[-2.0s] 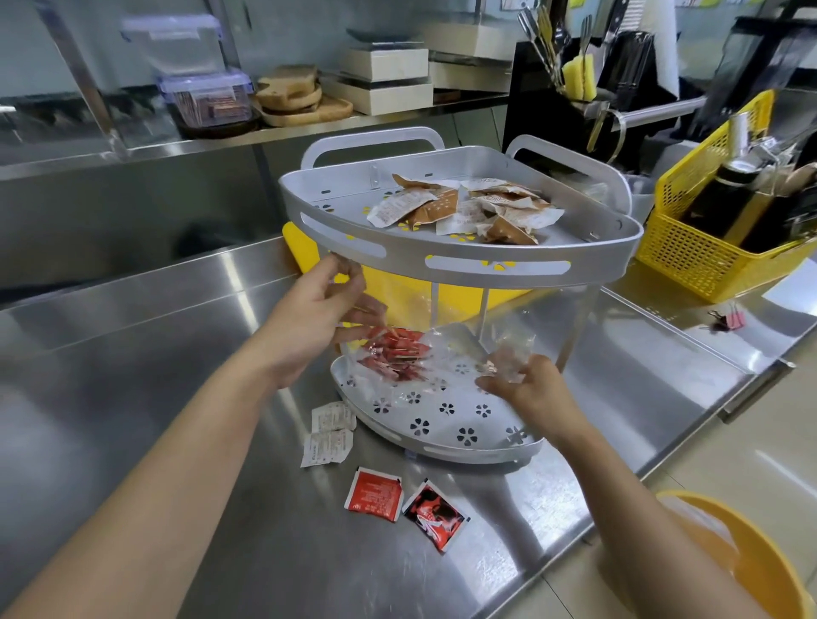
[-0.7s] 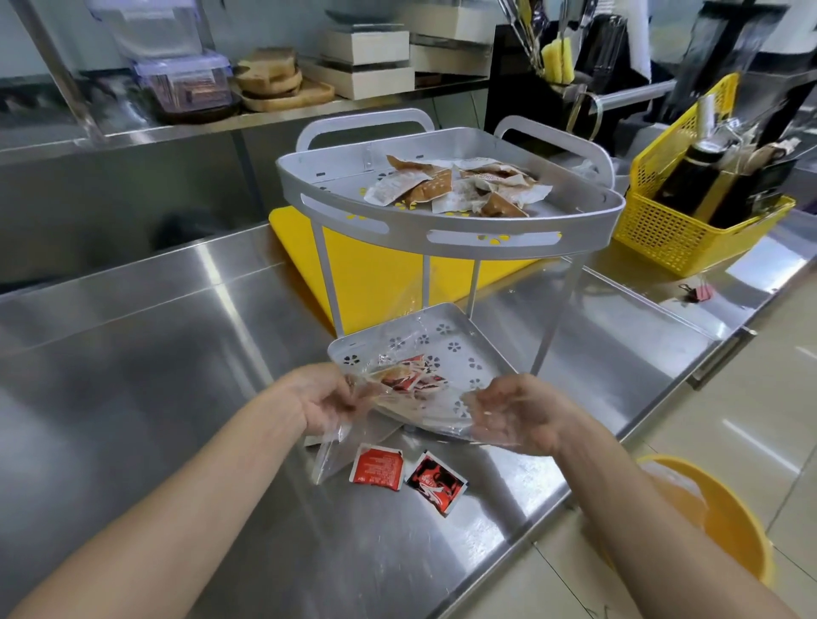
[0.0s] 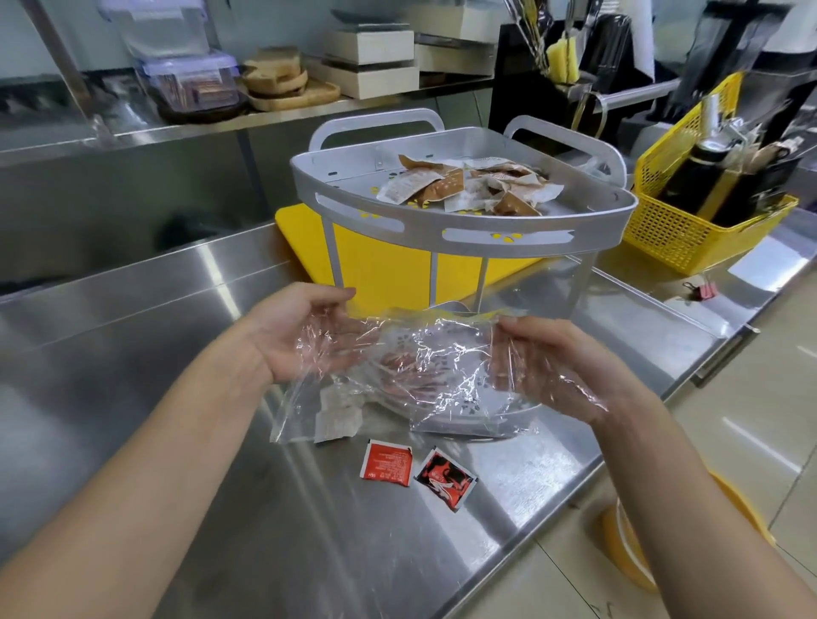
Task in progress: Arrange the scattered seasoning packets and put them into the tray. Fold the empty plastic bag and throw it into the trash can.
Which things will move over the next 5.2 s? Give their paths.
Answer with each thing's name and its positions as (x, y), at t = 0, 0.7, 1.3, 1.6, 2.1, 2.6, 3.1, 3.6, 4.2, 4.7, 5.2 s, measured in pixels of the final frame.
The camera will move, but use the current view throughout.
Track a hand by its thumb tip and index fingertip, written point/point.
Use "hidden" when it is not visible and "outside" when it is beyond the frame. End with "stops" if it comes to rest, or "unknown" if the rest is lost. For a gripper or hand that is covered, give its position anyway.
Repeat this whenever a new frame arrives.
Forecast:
clear plastic bag: (415, 376) (265, 411) outside outside outside outside outside stops
red seasoning packet: (387, 463) (387, 463) (387, 463) (387, 463) (387, 463) (387, 463) (382, 462) (377, 460) (433, 454) (406, 380) hidden
red and black seasoning packet: (447, 479) (447, 479) (447, 479) (447, 479) (447, 479) (447, 479) (447, 479) (447, 479) (426, 425) (410, 384) hidden
left hand: (360, 298)/(343, 317) (245, 309)/(251, 320) outside outside outside outside (226, 481)/(190, 448) (294, 482)/(270, 447) (281, 489)/(266, 450) (280, 491)/(267, 453) (285, 490)/(272, 466)
right hand: (499, 324)/(485, 334) (433, 302)/(422, 337) (162, 481)/(166, 484) outside outside (19, 614)/(68, 587) (323, 453)/(334, 429) (395, 509)/(388, 489) (447, 515)/(447, 484) (404, 402)/(415, 381) (321, 446)/(327, 400)

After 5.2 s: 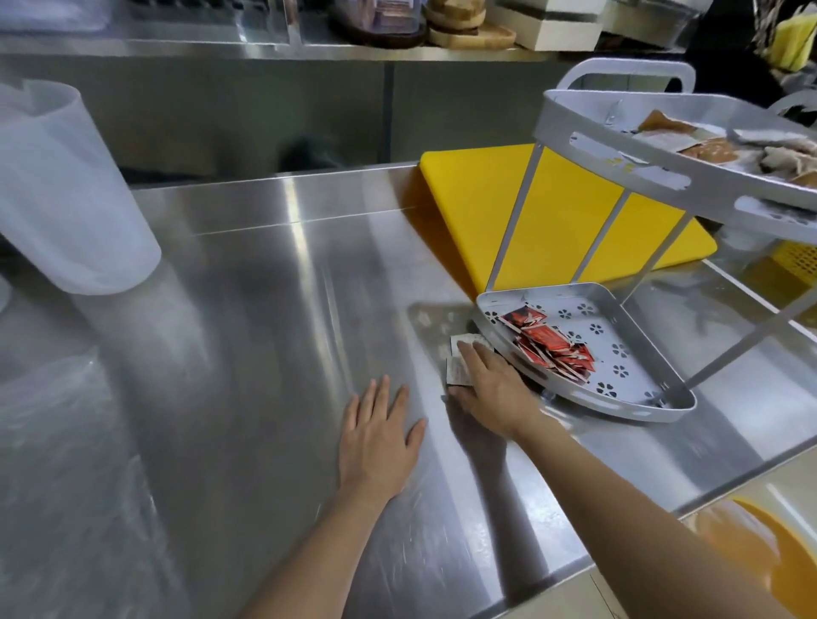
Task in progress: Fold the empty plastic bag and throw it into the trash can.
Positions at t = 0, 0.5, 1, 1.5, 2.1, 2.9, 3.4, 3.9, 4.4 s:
clear plastic bag: (70, 504) (70, 504) (70, 504) (70, 504) (70, 504) outside (70, 574) (82, 574) (155, 562)
clear plastic bag: outside outside outside outside outside outside outside (74, 582) (158, 561)
white seasoning packet: (457, 370) (459, 370) (457, 364) (529, 201) hidden hidden hidden hidden hidden
white seasoning packet: (466, 345) (468, 360) (460, 360) (526, 203) hidden hidden hidden hidden hidden
left hand: (419, 418)/(399, 394) (418, 418)/(399, 396) (418, 418)/(399, 394) (428, 414)/(403, 403) (425, 405)/(406, 371) (73, 556)/outside outside outside (114, 584)/(105, 605)
right hand: (454, 388)/(462, 347) (469, 389)/(473, 395) (482, 394)/(476, 371) (572, 215)/(524, 179) (626, 80)/(631, 82) (98, 507)/(130, 490) (246, 482)/(244, 479) (206, 464)/(199, 450) (287, 443)/(279, 433)

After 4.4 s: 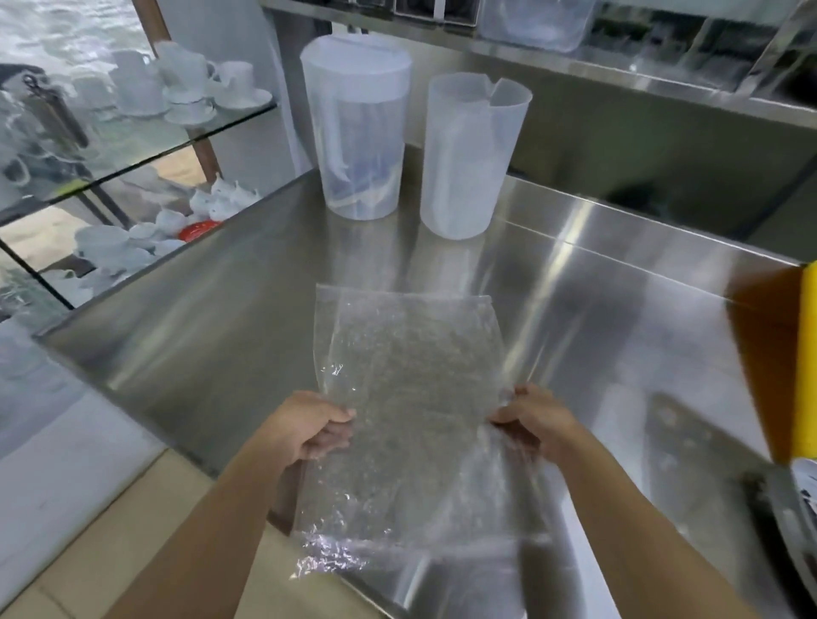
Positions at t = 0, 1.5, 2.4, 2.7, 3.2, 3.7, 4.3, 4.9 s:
clear plastic bag: (415, 428) (603, 457) (759, 432) (738, 380) (720, 396) (754, 522) (687, 412) (770, 451)
left hand: (357, 415)/(348, 422) (439, 373)/(458, 375) (571, 246)/(598, 233) (539, 286)/(561, 323) (560, 345)/(565, 340) (534, 367)/(549, 357) (593, 373)/(580, 363) (595, 416)/(612, 402)
right hand: (493, 424)/(493, 412) (655, 427)/(662, 428) (651, 382)/(656, 383) (664, 342)/(680, 352) (689, 400)/(679, 381) (735, 453)/(733, 452) (665, 404)/(661, 368) (666, 460)/(668, 446)

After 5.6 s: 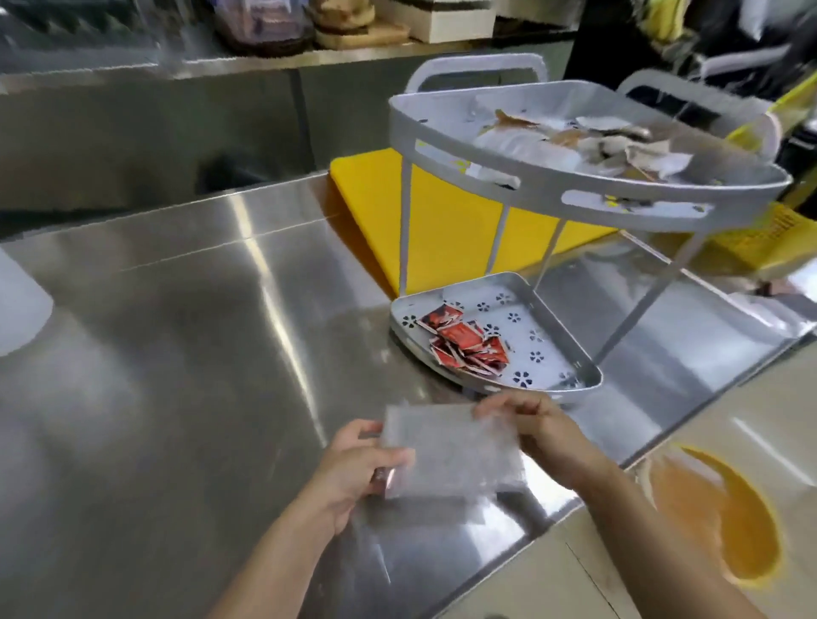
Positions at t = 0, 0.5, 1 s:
clear plastic bag: (452, 451) (698, 463) (789, 509)
left hand: (416, 458)/(399, 428) (665, 459)/(635, 435) (755, 504)/(761, 483)
right hand: (497, 431)/(472, 419) (735, 474)/(720, 437) outside

